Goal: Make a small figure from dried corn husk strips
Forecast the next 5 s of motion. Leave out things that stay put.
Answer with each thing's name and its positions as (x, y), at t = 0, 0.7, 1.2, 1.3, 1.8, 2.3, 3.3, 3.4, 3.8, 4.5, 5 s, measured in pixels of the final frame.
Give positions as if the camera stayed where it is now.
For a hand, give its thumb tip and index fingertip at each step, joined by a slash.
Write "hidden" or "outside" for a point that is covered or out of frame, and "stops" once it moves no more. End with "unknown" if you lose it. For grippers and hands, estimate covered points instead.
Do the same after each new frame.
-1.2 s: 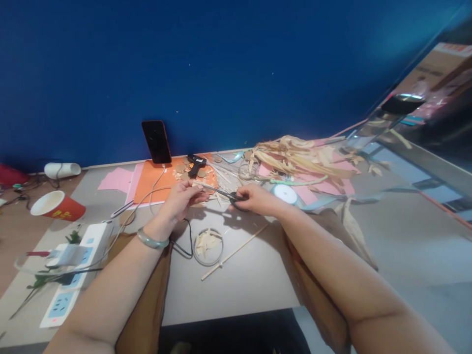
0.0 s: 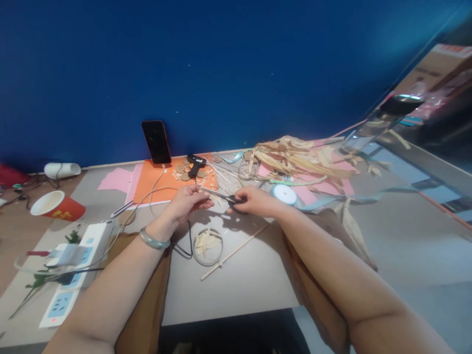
narrow corn husk piece: (204, 192) (199, 185) (199, 182) (199, 182) (200, 183) (200, 182) (199, 182) (199, 182) (199, 182) (201, 185) (203, 189)
left hand: (211, 194)/(206, 194) (203, 187)/(197, 187) (202, 184)/(195, 181) (203, 185)/(196, 182) (202, 186)/(195, 182) (205, 188)/(195, 182) (204, 186)/(194, 183) (204, 187)/(194, 183) (205, 187)/(195, 184) (207, 189)/(197, 185) (209, 191)/(198, 187)

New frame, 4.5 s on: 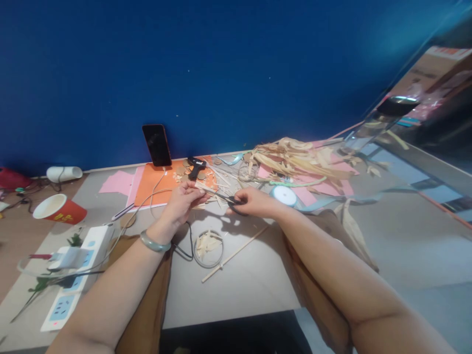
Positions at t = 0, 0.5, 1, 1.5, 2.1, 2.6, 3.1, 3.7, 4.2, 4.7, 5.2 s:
black-handled scissors: (226, 199) (225, 199) (225, 199) (225, 201) (226, 194) (226, 190) (226, 188) (226, 189) (230, 186) (226, 195) (224, 198)
narrow corn husk piece: (201, 187) (203, 191) (204, 192) (206, 194) (211, 198) (215, 198) (215, 197) (216, 197) (211, 193) (190, 180) (196, 183)
left hand: (207, 191)/(197, 187) (209, 193)/(198, 189) (210, 195)/(200, 192) (213, 197)/(205, 197) (214, 197)/(208, 198) (218, 201)/(210, 200) (220, 200)/(215, 203) (219, 199)/(211, 197) (210, 190)/(203, 191) (195, 182)/(185, 181) (202, 185)/(189, 182)
right hand: (227, 211)/(242, 209) (226, 211)/(241, 210) (226, 211)/(241, 211) (226, 212)/(240, 212) (224, 206)/(240, 207) (222, 204)/(231, 205) (221, 199)/(230, 204) (220, 200)/(230, 205) (225, 195)/(233, 199) (228, 211)/(242, 205) (227, 214)/(241, 208)

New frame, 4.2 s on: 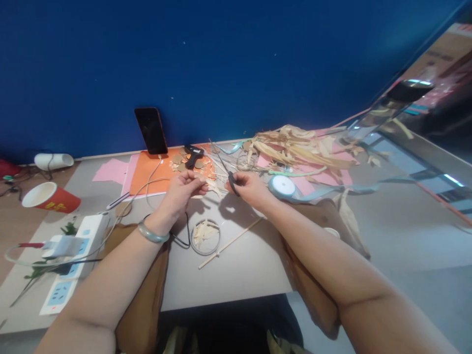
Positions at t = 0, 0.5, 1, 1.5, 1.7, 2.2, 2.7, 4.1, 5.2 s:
black-handled scissors: (229, 174) (224, 183) (222, 187) (222, 186) (222, 186) (222, 186) (223, 186) (233, 165) (227, 173)
narrow corn husk piece: (209, 182) (186, 168) (193, 171) (193, 170) (193, 171) (194, 172) (197, 175) hidden hidden
left hand: (207, 178)/(200, 180) (192, 170)/(181, 169) (199, 174)/(186, 170) (199, 175)/(187, 171) (199, 175)/(187, 171) (200, 175)/(187, 171) (202, 178)/(191, 172) (213, 189)/(208, 181) (203, 195)/(210, 182)
right hand: (223, 183)/(231, 188) (226, 201)/(240, 194) (224, 203)/(239, 197) (224, 202)/(238, 198) (224, 201)/(238, 198) (224, 200)/(240, 197) (224, 200)/(238, 198) (227, 177)/(243, 183) (219, 178)/(221, 182)

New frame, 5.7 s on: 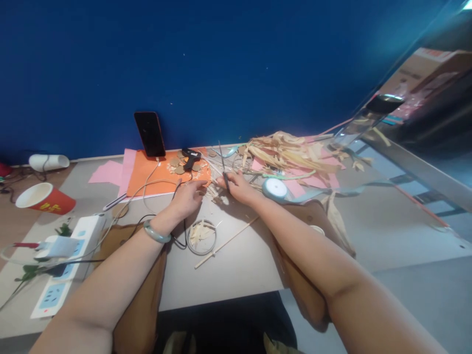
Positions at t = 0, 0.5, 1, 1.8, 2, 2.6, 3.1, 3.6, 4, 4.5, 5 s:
black-handled scissors: (224, 174) (219, 180) (222, 180) (217, 196) (219, 187) (216, 202) (215, 200) (221, 181) (219, 181) (219, 179) (221, 176)
left hand: (200, 195)/(208, 184) (201, 199)/(211, 188) (201, 198)/(212, 187) (188, 197)/(196, 193) (189, 196)/(198, 189) (189, 198)/(196, 196) (194, 197)/(195, 196) (200, 192)/(196, 190) (211, 191)/(203, 187) (212, 190)/(201, 188) (213, 190)/(207, 190)
right hand: (216, 180)/(219, 186) (215, 186)/(220, 191) (214, 187)/(224, 193) (211, 203)/(214, 206) (212, 196)/(213, 198) (211, 210)/(220, 212) (211, 210)/(223, 212) (214, 190)/(217, 194) (213, 190)/(219, 193) (219, 186)/(224, 191) (220, 185)/(223, 188)

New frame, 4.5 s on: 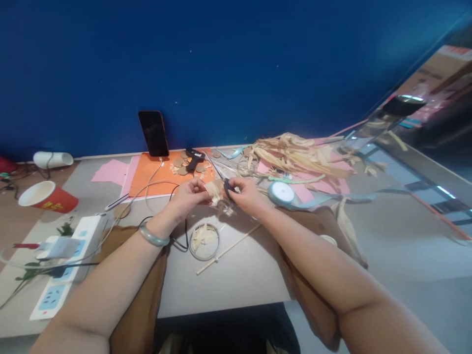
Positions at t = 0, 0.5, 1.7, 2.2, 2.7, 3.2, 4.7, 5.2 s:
wide corn husk piece: (214, 191) (215, 188) (210, 189) (210, 187) (209, 188) (210, 186) (193, 172) (192, 174)
left hand: (216, 193)/(205, 190) (217, 193)/(211, 193) (220, 195)/(216, 193) (219, 196)/(216, 194) (221, 195)/(215, 191) (221, 196)/(217, 192) (201, 176)/(200, 178) (203, 178)/(201, 179)
right hand: (224, 189)/(229, 194) (224, 187)/(228, 191) (222, 191)/(227, 196) (223, 190)/(228, 195) (221, 191)/(226, 196) (223, 190)/(228, 195) (221, 201)/(237, 196) (220, 201)/(238, 197)

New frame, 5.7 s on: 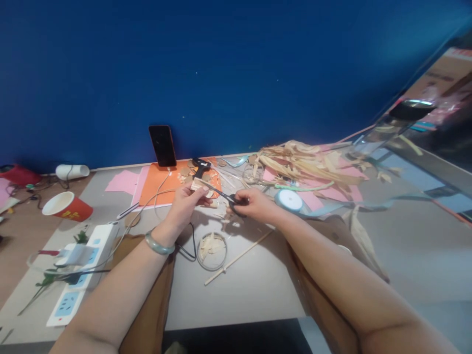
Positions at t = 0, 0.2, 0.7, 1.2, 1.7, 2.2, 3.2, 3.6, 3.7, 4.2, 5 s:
wide corn husk piece: (198, 185) (199, 185) (202, 188) (204, 191) (206, 194) (202, 187) (203, 187) (201, 187) (203, 188) (207, 193) (209, 197)
left hand: (209, 187)/(205, 191) (208, 186)/(207, 191) (214, 190)/(214, 192) (215, 193)/(213, 195) (219, 196)/(214, 201) (211, 190)/(207, 191) (210, 190)/(209, 191) (210, 190)/(209, 192) (211, 191)/(209, 193) (216, 196)/(213, 198) (219, 199)/(215, 201)

